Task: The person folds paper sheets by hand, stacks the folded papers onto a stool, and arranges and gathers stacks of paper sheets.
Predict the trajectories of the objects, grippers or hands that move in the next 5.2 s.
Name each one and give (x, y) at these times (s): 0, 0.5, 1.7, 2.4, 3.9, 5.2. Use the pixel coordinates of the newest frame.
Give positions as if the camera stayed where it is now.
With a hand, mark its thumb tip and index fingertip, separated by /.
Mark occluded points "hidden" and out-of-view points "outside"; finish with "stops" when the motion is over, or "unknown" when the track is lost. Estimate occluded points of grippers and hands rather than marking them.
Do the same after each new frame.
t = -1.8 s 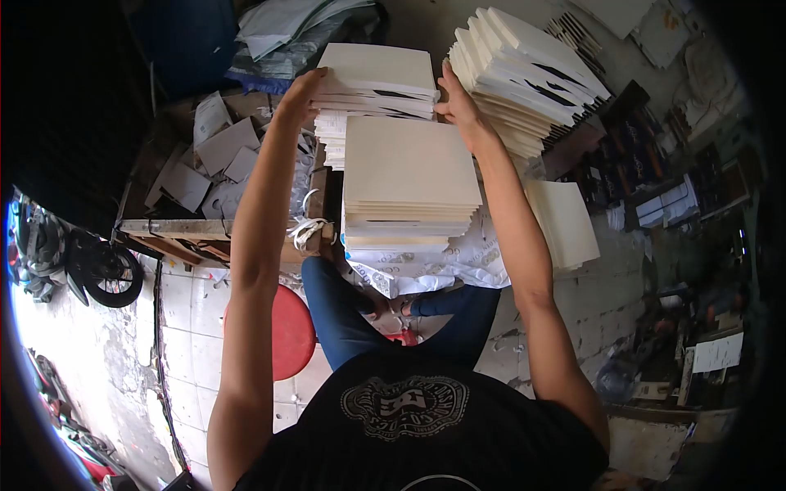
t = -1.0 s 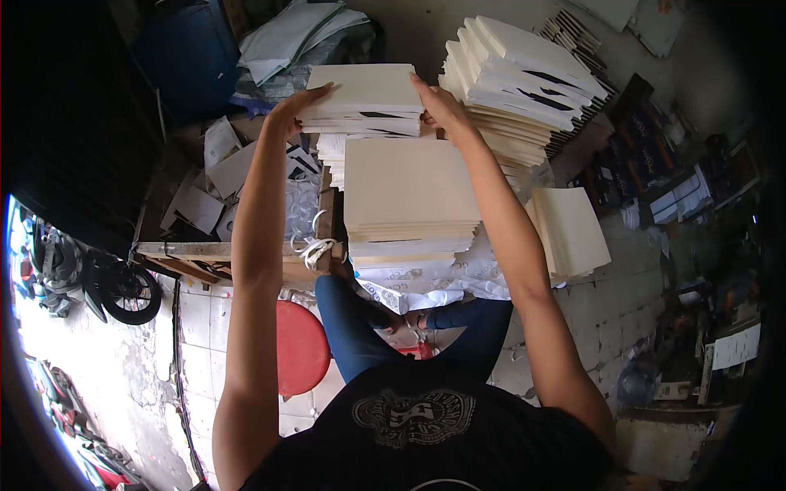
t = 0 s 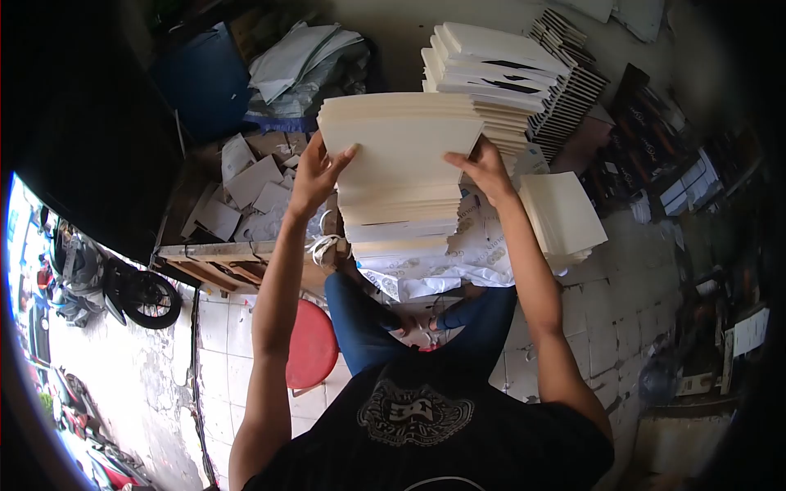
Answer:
bundle of cream folded paper: (400, 137) (399, 137) (291, 341) (304, 360) stops
bundle of cream folded paper: hidden hidden (344, 129) (353, 122) (372, 117) (273, 334)
left hand: (354, 151)/(347, 131) (346, 158)/(332, 126) (263, 359)/(248, 364) (340, 124)/(329, 142) (347, 106)/(348, 110) (269, 366)/(256, 357)
right hand: (446, 155)/(453, 125) (447, 156)/(452, 133) (316, 329)/(313, 319) (512, 250)/(508, 229) (524, 279)/(520, 269) (297, 334)/(282, 302)

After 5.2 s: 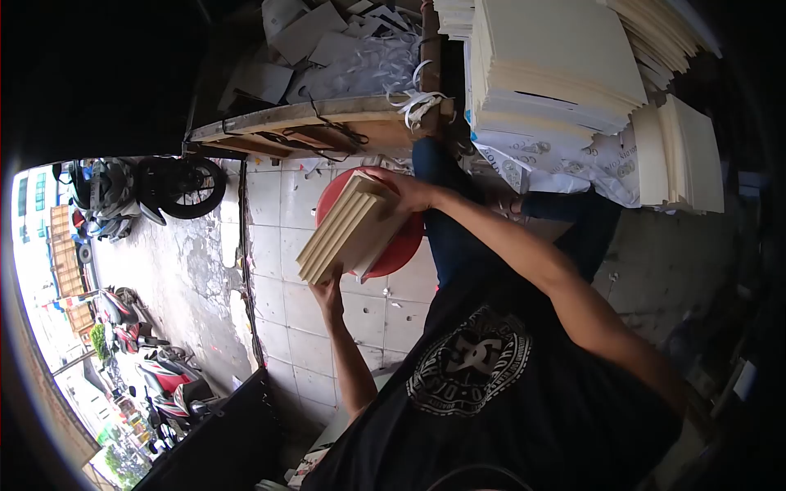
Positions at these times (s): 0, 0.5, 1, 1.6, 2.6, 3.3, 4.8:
bundle of cream folded paper: (351, 228) (321, 249) (297, 280) (344, 234) (359, 218) (357, 221) (342, 227)
left hand: (341, 264)/(323, 251) (340, 268)/(309, 260) (325, 275)/(292, 284) (319, 213)/(323, 219) (335, 196)/(331, 192) (310, 258)/(344, 257) outside
right hand: (382, 226)/(362, 181) (346, 260)/(303, 241) (324, 266)/(307, 247) (360, 236)/(369, 235) (401, 202)/(407, 197) (355, 186)/(367, 180) (569, 233)/(565, 223)

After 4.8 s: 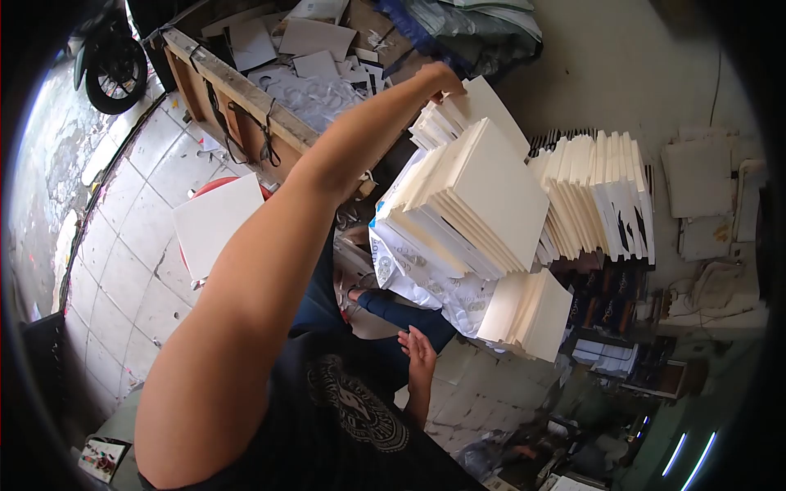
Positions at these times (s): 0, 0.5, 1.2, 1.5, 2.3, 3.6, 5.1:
bundle of cream folded paper: (481, 109) (489, 109) (488, 108) (506, 96) (303, 304) (552, 205) (224, 226)
left hand: (465, 95)/(447, 94) (473, 102)/(448, 99) (477, 114)/(458, 105) (505, 61)/(478, 55) (208, 348)/(194, 301) (529, 189)/(543, 143) (180, 225)/(185, 231)
right hand: (412, 336)/(410, 327) (408, 338)/(405, 328) (397, 332)/(395, 324) (389, 327)/(386, 316) (416, 370)/(409, 301) (575, 257)/(580, 232) (249, 201)/(266, 194)

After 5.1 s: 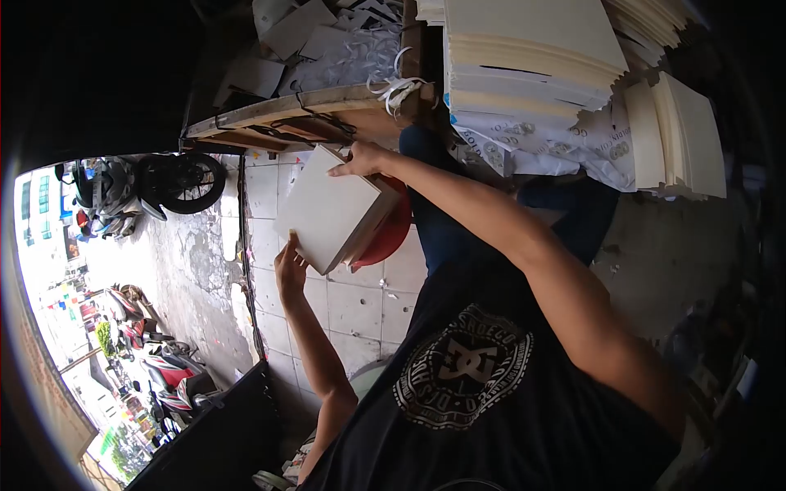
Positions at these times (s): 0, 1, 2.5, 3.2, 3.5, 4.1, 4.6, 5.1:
left hand: (290, 234)/(302, 235) (277, 263)/(312, 240) outside outside outside outside unknown
right hand: (330, 178)/(347, 162) (340, 142)/(344, 156) (596, 271)/(593, 271) (587, 292)/(582, 290) (586, 293)/(582, 291) (591, 286)/(587, 281) unknown

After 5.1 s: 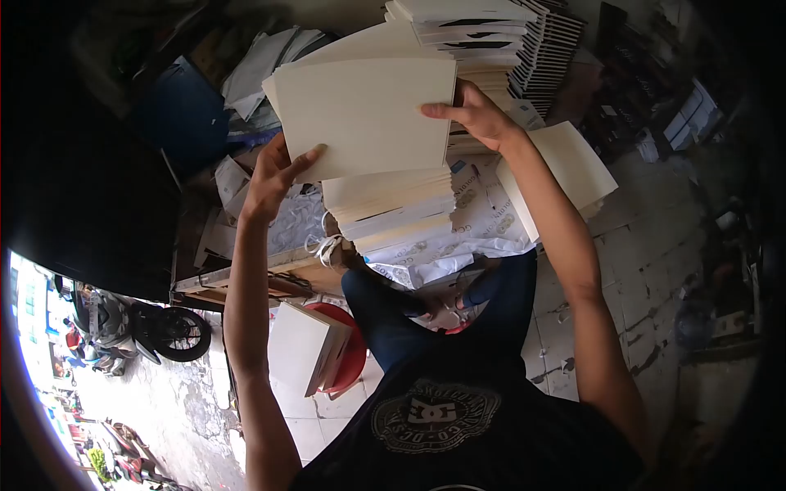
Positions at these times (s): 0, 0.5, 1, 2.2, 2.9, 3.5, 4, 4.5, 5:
bundle of cream folded paper: (366, 117) (380, 127) (369, 142) (300, 352) (245, 373) (277, 342) (281, 341) (286, 347) (281, 343)
left hand: (317, 153)/(314, 137) (334, 151)/(322, 131) (318, 151)/(308, 130) (238, 394)/(254, 357) (234, 400)/(215, 390) (260, 326)/(265, 333) (266, 322)/(268, 332) (245, 330)/(257, 336) (260, 378)/(282, 370)
right hand: (422, 112)/(416, 90) (423, 132)/(431, 92) (434, 126)/(432, 96) (326, 331)/(328, 318) (300, 368)/(284, 318) (286, 357)/(292, 354) (290, 353)/(295, 353) (310, 299)/(313, 297) (285, 313)/(297, 314)

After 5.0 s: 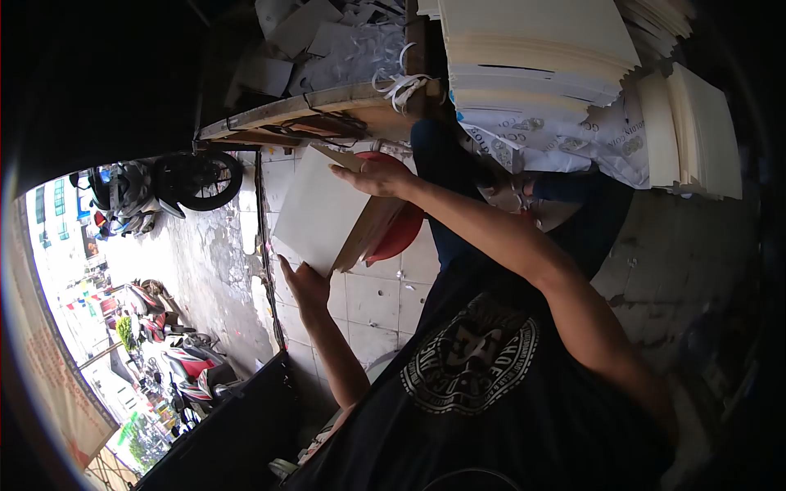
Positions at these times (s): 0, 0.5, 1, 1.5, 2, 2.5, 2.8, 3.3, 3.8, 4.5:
bundle of cream folded paper: (323, 209) (314, 204) (287, 202) stops
bundle of cream folded paper: outside outside outside outside outside outside outside hidden outside (628, 62)
left hand: (290, 253)/(318, 240) (250, 255)/(252, 252) outside outside outside outside outside outside (408, 11)/(438, 15) outside/(431, 2)
right hand: (335, 172)/(349, 171) (358, 178)/(364, 152) (551, 206)/(544, 191) (561, 199)/(557, 191) (570, 224)/(569, 204) unknown

